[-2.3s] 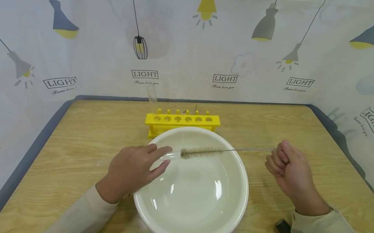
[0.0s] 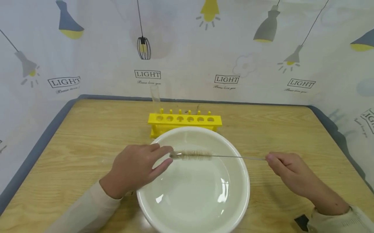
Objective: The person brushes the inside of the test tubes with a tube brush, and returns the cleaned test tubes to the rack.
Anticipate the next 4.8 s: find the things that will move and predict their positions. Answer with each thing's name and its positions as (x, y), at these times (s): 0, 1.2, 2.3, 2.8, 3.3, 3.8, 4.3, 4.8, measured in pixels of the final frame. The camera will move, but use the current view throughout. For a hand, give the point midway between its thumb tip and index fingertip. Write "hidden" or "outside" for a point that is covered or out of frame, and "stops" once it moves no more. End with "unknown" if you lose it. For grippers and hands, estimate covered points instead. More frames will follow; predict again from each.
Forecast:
wire-handled tube brush: (222, 156) (217, 163) (217, 161) (215, 159) (210, 159) (205, 162) (199, 164) (193, 165)
left hand: (174, 154) (172, 159) (170, 158) (172, 157) (176, 157) (176, 159) (177, 160) (177, 162)
right hand: (268, 163) (262, 175) (265, 166) (261, 165) (256, 166) (250, 169) (245, 172) (238, 174)

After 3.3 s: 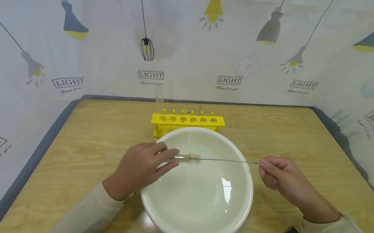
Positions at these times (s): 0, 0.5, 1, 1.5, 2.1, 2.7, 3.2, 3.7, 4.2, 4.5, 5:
wire-handled tube brush: (213, 159) (207, 163) (202, 164) (196, 166) (192, 167) (183, 167) (176, 169) stops
left hand: (179, 157) (179, 159) (180, 161) (180, 163) (181, 163) (180, 165) stops
right hand: (259, 167) (253, 170) (248, 173) (242, 175) (236, 173) (226, 176) (219, 179) (221, 178) (220, 175) stops

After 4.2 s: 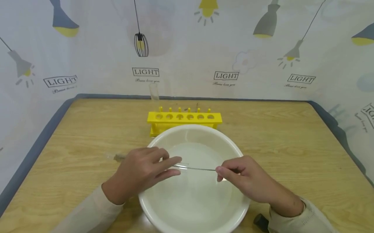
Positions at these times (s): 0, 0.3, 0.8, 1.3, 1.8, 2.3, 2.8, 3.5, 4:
clear glass test tube: (148, 162) (148, 162) (147, 161) (149, 162) (149, 162) (150, 161) (155, 156) (155, 160) (156, 156)
wire-handled tube brush: (172, 166) (173, 167) (172, 166) (173, 167) (175, 167) (178, 165) (182, 160) stops
left hand: (181, 165) (180, 164) (180, 164) (181, 165) (182, 165) (185, 163) (189, 157) stops
right hand: (218, 173) (219, 169) (220, 171) (222, 173) (226, 173) (232, 170) (236, 164) (233, 169) (235, 165)

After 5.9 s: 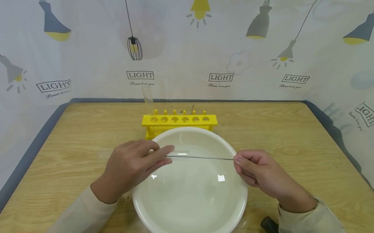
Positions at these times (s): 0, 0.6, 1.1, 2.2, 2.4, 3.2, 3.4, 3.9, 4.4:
clear glass test tube: (144, 155) (144, 154) (145, 155) (144, 161) (142, 163) (138, 169) stops
wire-handled tube brush: (182, 157) (184, 155) (188, 157) (196, 167) (197, 168) (193, 174) (191, 175) (188, 175) (176, 175)
left hand: (173, 153) (172, 152) (172, 154) (169, 164) (167, 166) (164, 173) stops
right hand: (236, 163) (239, 161) (242, 164) (244, 174) (244, 173) (240, 174) (239, 174) (236, 174) (223, 177)

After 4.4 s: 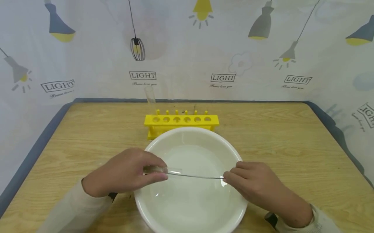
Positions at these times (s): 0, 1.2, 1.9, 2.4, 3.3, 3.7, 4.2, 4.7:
clear glass test tube: (141, 170) (145, 168) (150, 163) (151, 160) (152, 157) (151, 156) (150, 155) (148, 154)
wire-handled tube brush: (178, 174) (171, 173) (176, 167) (180, 164) (184, 161) (185, 160) (187, 158) (189, 157)
left hand: (169, 173) (174, 173) (176, 167) (175, 163) (175, 158) (174, 157) (172, 155) (171, 154)
right hand: (225, 177) (223, 183) (230, 176) (234, 170) (239, 165) (240, 164) (242, 163) (245, 162)

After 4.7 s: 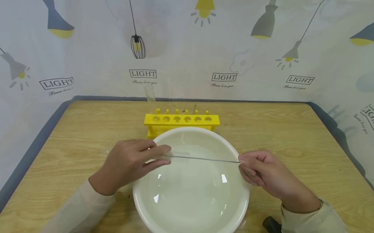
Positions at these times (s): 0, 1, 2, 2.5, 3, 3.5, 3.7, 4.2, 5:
clear glass test tube: (147, 154) (143, 153) (139, 155) (140, 158) (139, 161) (139, 163) stops
wire-handled tube brush: (189, 157) (194, 156) (192, 157) (191, 158) (188, 160) (185, 164) (183, 165) (182, 167) (179, 168)
left hand: (171, 155) (167, 153) (163, 156) (164, 160) (162, 165) (160, 168) stops
right hand: (246, 164) (252, 163) (239, 166) (241, 162) (238, 163) (234, 167) (233, 168) (231, 170) (228, 172)

